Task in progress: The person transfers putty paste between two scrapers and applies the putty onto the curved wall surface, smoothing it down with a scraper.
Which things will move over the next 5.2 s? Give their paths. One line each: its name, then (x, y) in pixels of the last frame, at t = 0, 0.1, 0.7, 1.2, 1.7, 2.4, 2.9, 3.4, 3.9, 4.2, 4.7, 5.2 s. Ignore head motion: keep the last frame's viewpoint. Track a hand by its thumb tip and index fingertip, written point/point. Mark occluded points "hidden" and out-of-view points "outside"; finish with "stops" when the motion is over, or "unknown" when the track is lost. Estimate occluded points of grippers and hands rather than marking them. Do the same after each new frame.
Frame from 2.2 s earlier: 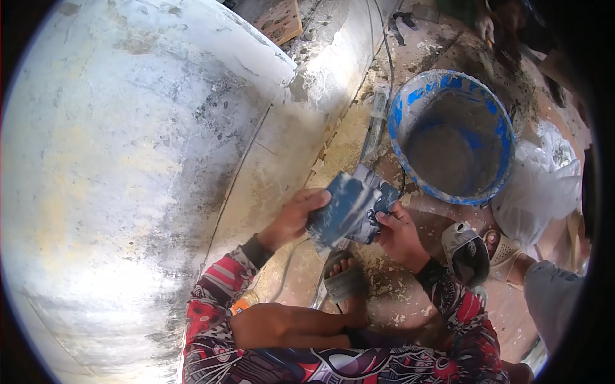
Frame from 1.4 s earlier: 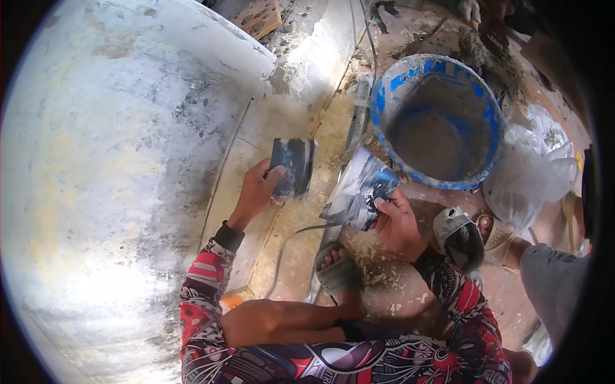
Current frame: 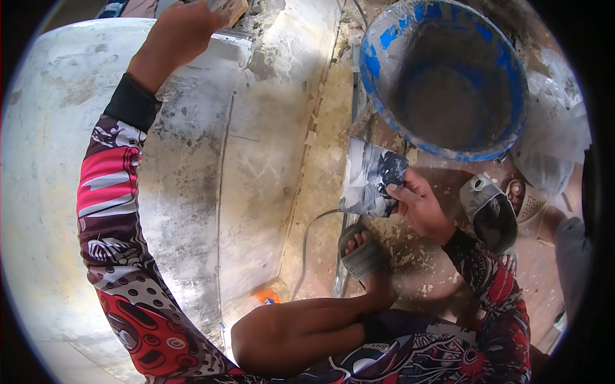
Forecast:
dark blue metal scraper: (223, 29) (222, 31) (227, 36) (228, 37) (232, 37) (236, 32) (272, 86) (320, 165) (289, 156) (290, 157) (291, 178) (198, 87)
putty-smeared metal scraper: (373, 179) (371, 178) (372, 177) (373, 176) (372, 173) (374, 173) (374, 170) (360, 173) (370, 167) (367, 172) (369, 161) (375, 169)
left hand: (198, 26)/(220, 16) (197, 31)/(219, 22) (204, 29)/(223, 23) (203, 32)/(221, 26) (204, 31)/(220, 29) (215, 24)/(222, 21) (211, 5)/(211, 6) (304, 159)/(323, 150) (275, 162)/(278, 161) (283, 182)/(284, 179) (283, 200)/(284, 186) (190, 120)/(185, 98)
right hand: (391, 185)/(381, 172) (390, 186)/(381, 172) (389, 185)/(380, 170) (389, 183)/(379, 169) (389, 183)/(380, 169) (391, 181)/(383, 170) (393, 178)/(385, 170) (368, 179)/(361, 156) (390, 180)/(383, 159) (385, 184)/(378, 164) (385, 169)/(378, 152) (392, 178)/(384, 160)

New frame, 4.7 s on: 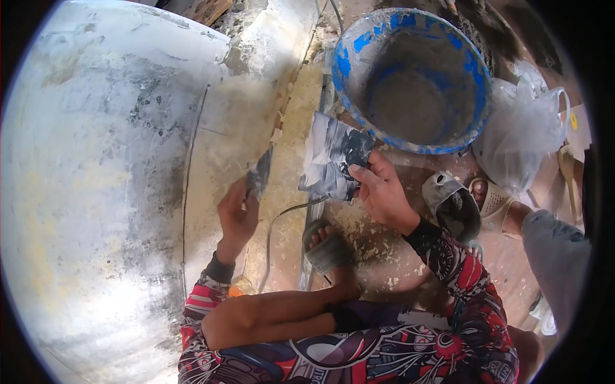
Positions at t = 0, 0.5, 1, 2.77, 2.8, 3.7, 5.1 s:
dark blue metal scraper: (259, 173) (181, 75) (211, 28) (207, 34) (205, 35) (178, 80) (109, 40)
putty-smeared metal scraper: (336, 157) (342, 166) (346, 169) stops
left hand: (251, 194)/(253, 180) (169, 106)/(168, 84) (200, 21)/(208, 20) (193, 39)/(208, 30) (193, 42)/(207, 33) (171, 100)/(186, 76) (103, 32)/(91, 47)
right hand: (352, 165)/(346, 149) (358, 175)/(350, 158) (360, 176)/(352, 161) (363, 172)/(356, 164) (363, 172)/(356, 164) (362, 172)/(357, 165) (363, 171)/(355, 157)

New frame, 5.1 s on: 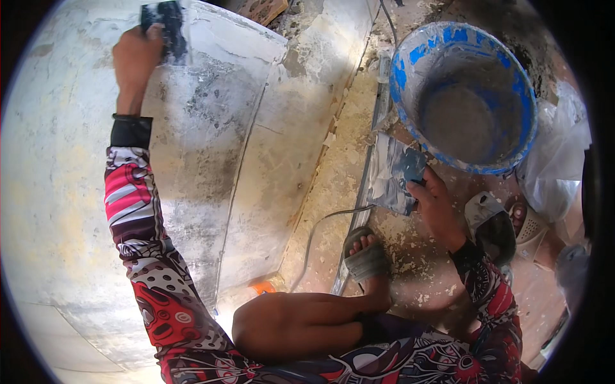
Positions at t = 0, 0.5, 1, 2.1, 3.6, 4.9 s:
dark blue metal scraper: (164, 33) (249, 66) (178, 36) (136, 34) (224, 58) (129, 87)
left hand: (158, 25)/(145, 38) (248, 72)/(235, 79) (172, 33)/(163, 43) (127, 28)/(119, 42) (217, 61)/(207, 68) (119, 103)/(130, 108)

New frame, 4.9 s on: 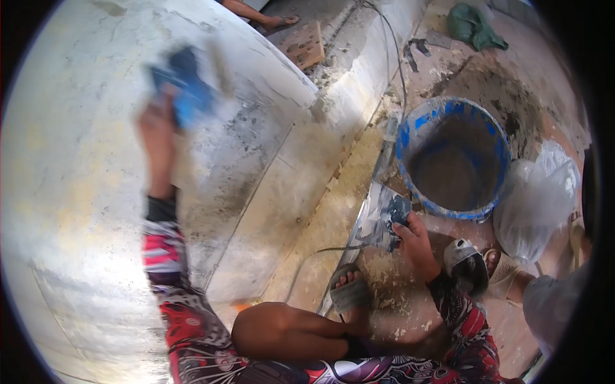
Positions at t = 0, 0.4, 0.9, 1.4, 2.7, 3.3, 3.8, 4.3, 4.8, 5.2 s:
dark blue metal scraper: (183, 86) (340, 218) (344, 201) (332, 191) (313, 195) (322, 215) (333, 222) (321, 199) (332, 219) (324, 214)
putty-smeared metal scraper: (382, 217) (378, 216) (381, 215) (390, 217) (384, 220) (382, 203) (376, 207) (369, 215) (373, 206) (381, 204)
left hand: (170, 97)/(176, 106) (332, 204)/(346, 207) (331, 191)/(339, 198) (321, 204)/(326, 203) (306, 209)/(309, 201) (313, 231)/(314, 225) (326, 231)/(329, 226) (309, 209)/(315, 201) (327, 233)/(333, 221) (311, 226)/(318, 212)
right hand: (398, 226)/(395, 211) (387, 225)/(384, 203) (393, 224)/(391, 201) (403, 227)/(400, 209) (394, 235)/(390, 215) (396, 215)/(393, 202) (387, 225)/(386, 204) (382, 245)/(373, 222) (387, 217)/(384, 200) (392, 214)/(390, 197)

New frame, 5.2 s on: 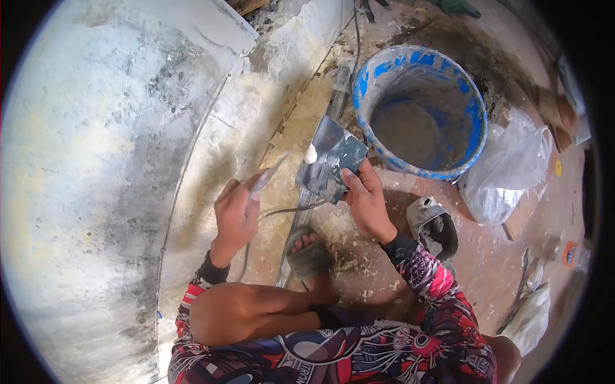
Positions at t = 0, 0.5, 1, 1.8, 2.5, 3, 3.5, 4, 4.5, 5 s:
dark blue metal scraper: (266, 177) (287, 193) (178, 118) hidden hidden outside (97, 2) hidden outside outside
left hand: (253, 192)/(258, 176) (270, 210)/(282, 188) (163, 121)/(172, 90) unknown

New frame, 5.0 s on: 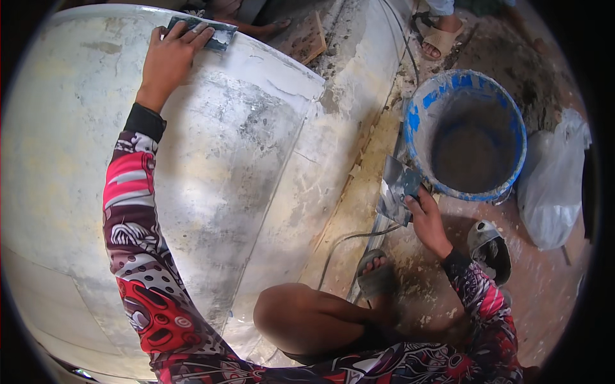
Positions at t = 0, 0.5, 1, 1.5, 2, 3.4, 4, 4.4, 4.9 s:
dark blue metal scraper: (202, 34) (193, 68) (190, 32) (212, 56) (208, 40) (146, 33) (260, 78) (319, 111) (336, 166)
putty-smeared metal scraper: (399, 191) (401, 192) (400, 192) (402, 190) (400, 192) (401, 193) (402, 192) (402, 194) (386, 192)
left hand: (188, 45)/(209, 26) (179, 84)/(198, 61) (176, 44)/(182, 32) (212, 66)/(224, 53) (195, 50)/(214, 34) (144, 58)/(144, 39) (267, 93)/(265, 75) (314, 134)/(311, 125) (330, 183)/(331, 186)

